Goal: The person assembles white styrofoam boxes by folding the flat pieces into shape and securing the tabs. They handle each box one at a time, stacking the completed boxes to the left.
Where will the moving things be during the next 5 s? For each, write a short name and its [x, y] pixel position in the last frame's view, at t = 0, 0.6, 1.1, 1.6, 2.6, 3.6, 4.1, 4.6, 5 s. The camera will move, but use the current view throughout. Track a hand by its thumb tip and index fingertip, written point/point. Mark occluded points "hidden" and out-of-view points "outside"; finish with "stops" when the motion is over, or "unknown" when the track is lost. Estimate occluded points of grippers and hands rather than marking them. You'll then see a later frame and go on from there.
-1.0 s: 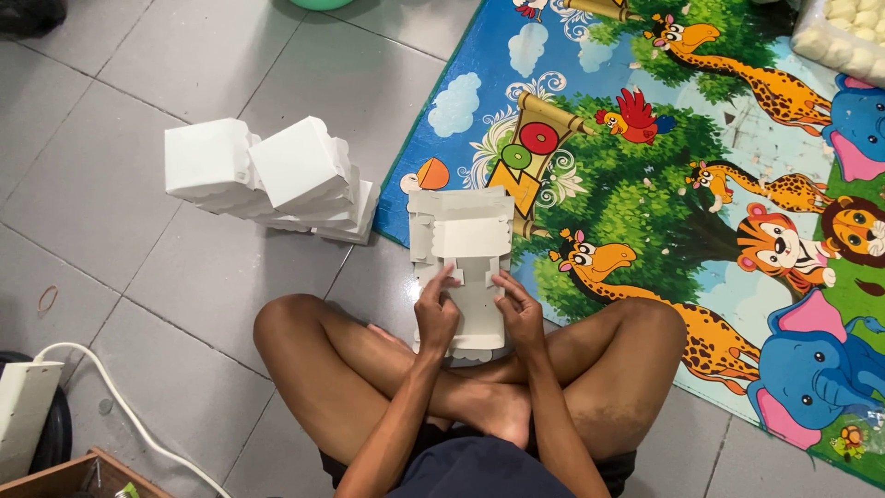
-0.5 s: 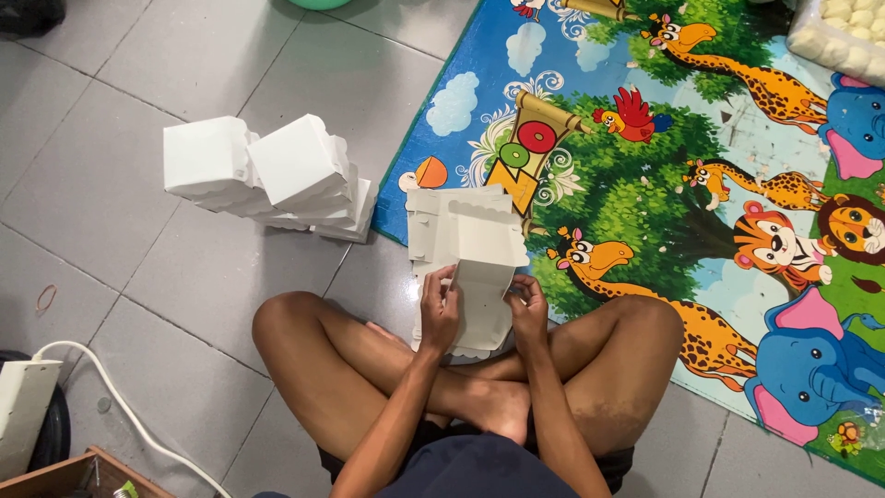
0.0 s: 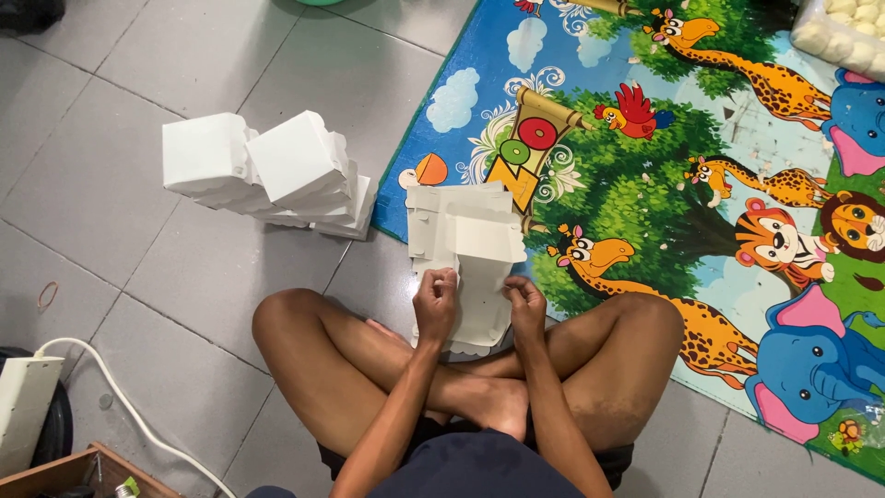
white foldable clamshell box: [483, 277] [477, 278] [467, 281] [458, 280] [460, 280] [459, 278] [463, 281] [508, 303] [475, 306]
left hand: [454, 275]/[451, 278] [435, 273]/[451, 277] [449, 281]/[427, 275] [497, 295]/[481, 298] [479, 296]/[484, 289] [477, 289]/[484, 284] [492, 300]/[485, 287] [480, 306]/[483, 313] [451, 303]/[455, 306]
right hand: [507, 291]/[507, 279] [504, 293]/[498, 282] [482, 286]/[488, 282] [484, 295]/[474, 288] [492, 290]/[493, 297] [486, 290]/[485, 292] [484, 291]/[488, 299] [524, 278]/[514, 285] [497, 290]/[498, 275]

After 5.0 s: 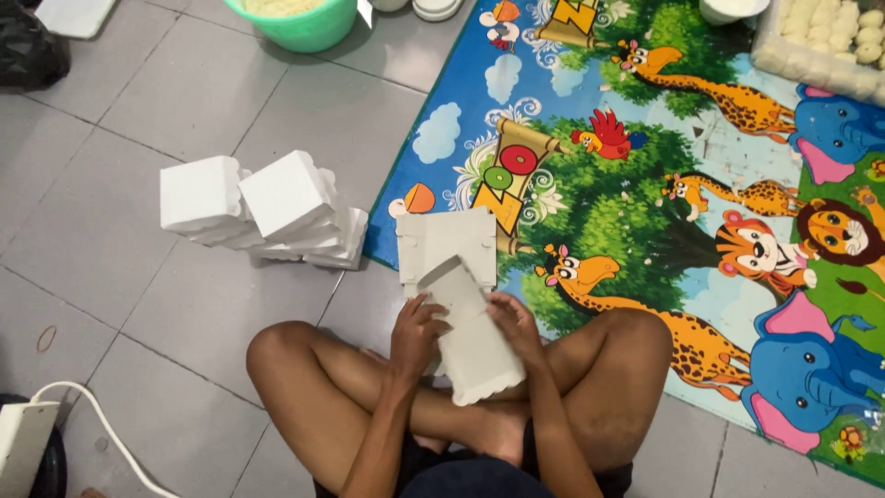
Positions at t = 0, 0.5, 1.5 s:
white foldable clamshell box: [467, 328] [464, 355] [468, 360]
left hand: [443, 326]/[447, 329] [471, 316]/[469, 329] [471, 318]/[471, 334]
right hand: [487, 311]/[488, 297] [474, 316]/[476, 316] [480, 322]/[478, 324]

